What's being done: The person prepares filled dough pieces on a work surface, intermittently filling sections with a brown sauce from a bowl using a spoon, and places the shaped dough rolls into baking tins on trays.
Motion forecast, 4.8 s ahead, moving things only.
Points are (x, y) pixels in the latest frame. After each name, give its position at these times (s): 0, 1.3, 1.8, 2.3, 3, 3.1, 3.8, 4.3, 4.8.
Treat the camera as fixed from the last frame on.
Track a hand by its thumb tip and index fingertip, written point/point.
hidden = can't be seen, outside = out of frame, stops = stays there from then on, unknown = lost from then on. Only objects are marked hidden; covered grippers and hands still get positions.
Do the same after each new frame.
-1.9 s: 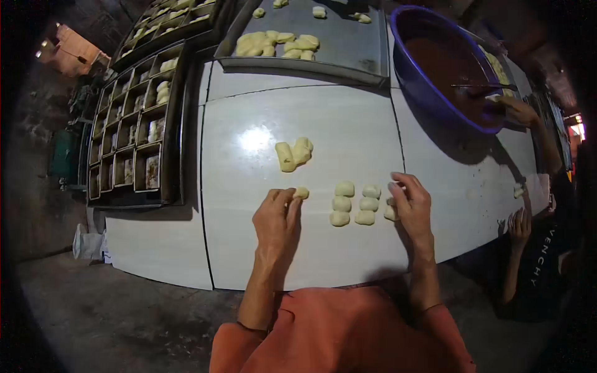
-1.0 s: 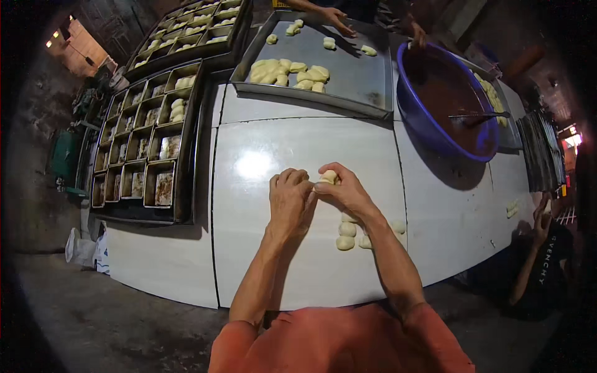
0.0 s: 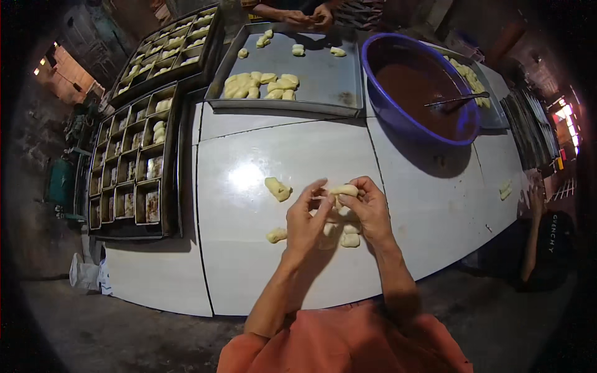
pale dough piece: (343, 192) (412, 120) (400, 160) (364, 177) (372, 190) (371, 197) (377, 219) (352, 217) hidden
row of three dough rolls: (351, 233) (351, 233) (351, 233) (351, 233) (351, 233) (351, 233) (351, 233) (332, 229) hidden
row of dough rolls: (376, 230) (376, 230) (376, 230) (376, 230) (376, 230) (376, 230) (376, 230) (353, 231) (347, 235)
left hand: (334, 198)/(325, 181) (358, 188)/(355, 182) (386, 162)/(393, 164) (362, 179)/(358, 169) (366, 189)/(369, 181) (369, 192)/(373, 187) (349, 198)/(345, 190) (333, 255)/(326, 206) (334, 232)/(335, 219)
right hand: (341, 197)/(345, 185) (409, 123)/(409, 124) (409, 146)/(404, 142) (368, 186)/(369, 175) (369, 190)/(374, 183) (374, 188)/(378, 184) (386, 217)/(380, 214) (356, 247)/(354, 211) (351, 246)/(349, 227)

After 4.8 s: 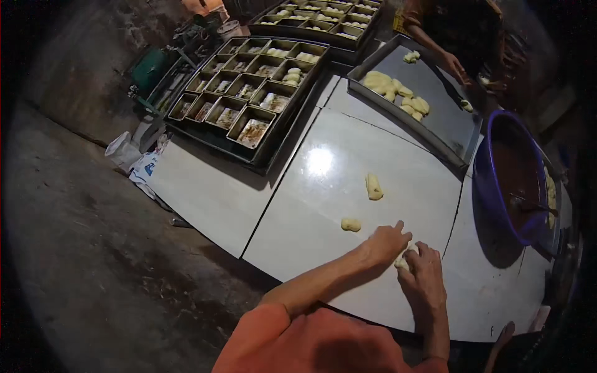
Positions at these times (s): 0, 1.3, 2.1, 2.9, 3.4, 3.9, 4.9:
pale dough piece: (374, 186) (374, 186) (374, 186) (374, 186) (373, 187) (372, 187) (399, 231)
row of dough rolls: (405, 259) (248, 137) (253, 130) stops
clump of dough pieces: hidden hidden hidden (389, 149) (389, 149) (392, 156) (373, 153)
left hand: (393, 251)/(401, 240) (236, 133)/(242, 101) (223, 171)/(224, 165) (214, 192)/(215, 186) (262, 188)/(265, 181) (391, 155)/(390, 140) (383, 235)/(383, 216)
right hand: (401, 270)/(409, 254) (248, 143)/(254, 131) (428, 258)/(442, 257) (273, 109)/(274, 102) (359, 142)/(372, 139) (371, 192)/(379, 190) (403, 234)/(409, 227)

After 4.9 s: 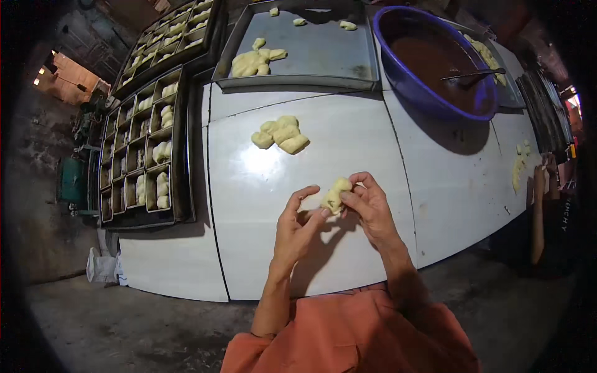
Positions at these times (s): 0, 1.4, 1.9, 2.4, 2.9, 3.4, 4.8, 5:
pale dough piece: (336, 196) (318, 214) (323, 212) (329, 205) (331, 206) (380, 172) (429, 96) (395, 134)
left hand: (325, 209)/(315, 189) (243, 256)/(246, 256) (263, 316)/(259, 316) (228, 312)/(230, 318) (330, 218)/(321, 207) (379, 182)/(369, 148) (389, 150)/(390, 148) (374, 137)/(389, 143)
right hand: (343, 195)/(346, 184) (319, 215)/(315, 201) (328, 213)/(323, 198) (341, 201)/(335, 188) (333, 209)/(337, 193) (376, 180)/(378, 170) (432, 81)/(430, 80) (400, 119)/(398, 111)

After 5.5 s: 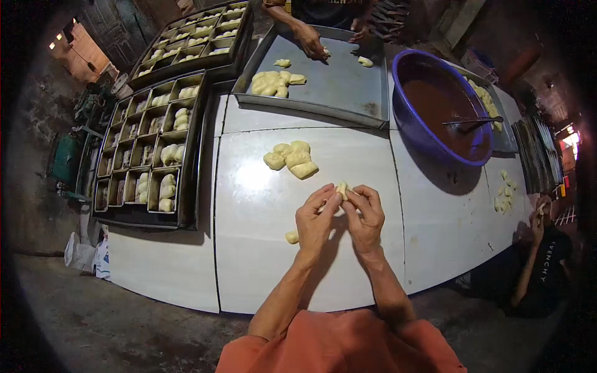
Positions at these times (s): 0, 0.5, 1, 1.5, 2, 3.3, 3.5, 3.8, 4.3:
pale dough piece: (342, 191) (334, 210) (338, 219) (335, 237) (335, 231) stops
pale dough piece: (304, 170) (304, 170) (304, 170) (304, 170) (308, 169) (421, 158) (448, 130) (425, 139) (428, 138)
left hand: (335, 194)/(337, 190) (333, 197)/(335, 194) (333, 214)/(340, 210) (306, 216)/(306, 205) (295, 168)/(299, 157) (401, 201)/(388, 175) (369, 197)/(366, 186) (355, 205)/(352, 197) (381, 187)/(380, 182)
right hand: (345, 204)/(349, 190) (338, 220)/(335, 204) (340, 207)/(347, 204) (338, 228)/(340, 223) (313, 174)/(315, 159) (435, 147)/(431, 142) (446, 120)/(444, 120) (424, 144)/(422, 142) (428, 121)/(425, 125)

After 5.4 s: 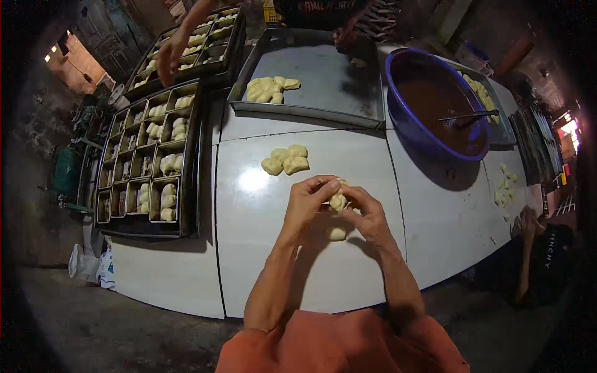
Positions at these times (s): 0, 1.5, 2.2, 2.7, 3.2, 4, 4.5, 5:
pale dough piece: (339, 199) (335, 220) stops
pale dough piece: (296, 165) (295, 161) (334, 198) (315, 221) (329, 232) (347, 217) (387, 200) (434, 129)
left hand: (339, 184)/(340, 182) (285, 158)/(292, 150) (333, 199)/(335, 199) (307, 216)/(310, 218) (313, 232)/(312, 229) (345, 230)/(335, 216) (401, 203)/(385, 168) (376, 186)/(370, 175)
right hand: (340, 206)/(337, 196) (299, 174)/(300, 166) (341, 197)/(331, 196) (323, 218)/(318, 213) (323, 239)/(322, 235) (348, 220)/(349, 210) (390, 199)/(387, 188) (435, 120)/(434, 118)

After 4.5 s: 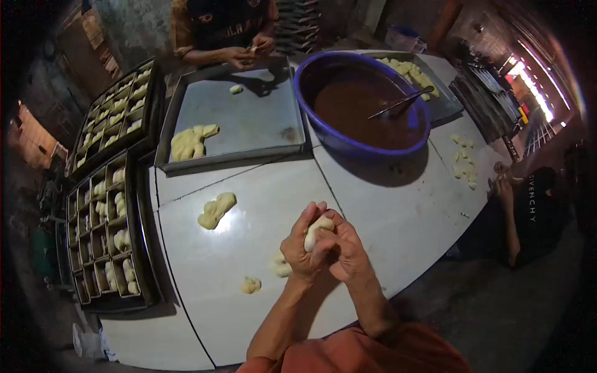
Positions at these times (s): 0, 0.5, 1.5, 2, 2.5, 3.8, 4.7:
pale dough piece: (318, 232) (365, 132) (310, 198) (271, 217) (267, 234) (289, 248) (103, 262)
left hand: (334, 231)/(308, 200) (310, 216)/(304, 204) (290, 202)/(301, 200) (270, 219)/(269, 209) (266, 231)/(271, 221) (294, 256)/(279, 240) (105, 275)/(96, 262)
right hand: (322, 230)/(318, 218) (364, 123)/(363, 120) (319, 191)/(311, 180) (279, 224)/(277, 212) (272, 235)/(272, 226) (291, 241)/(287, 245) (255, 223)/(258, 217)

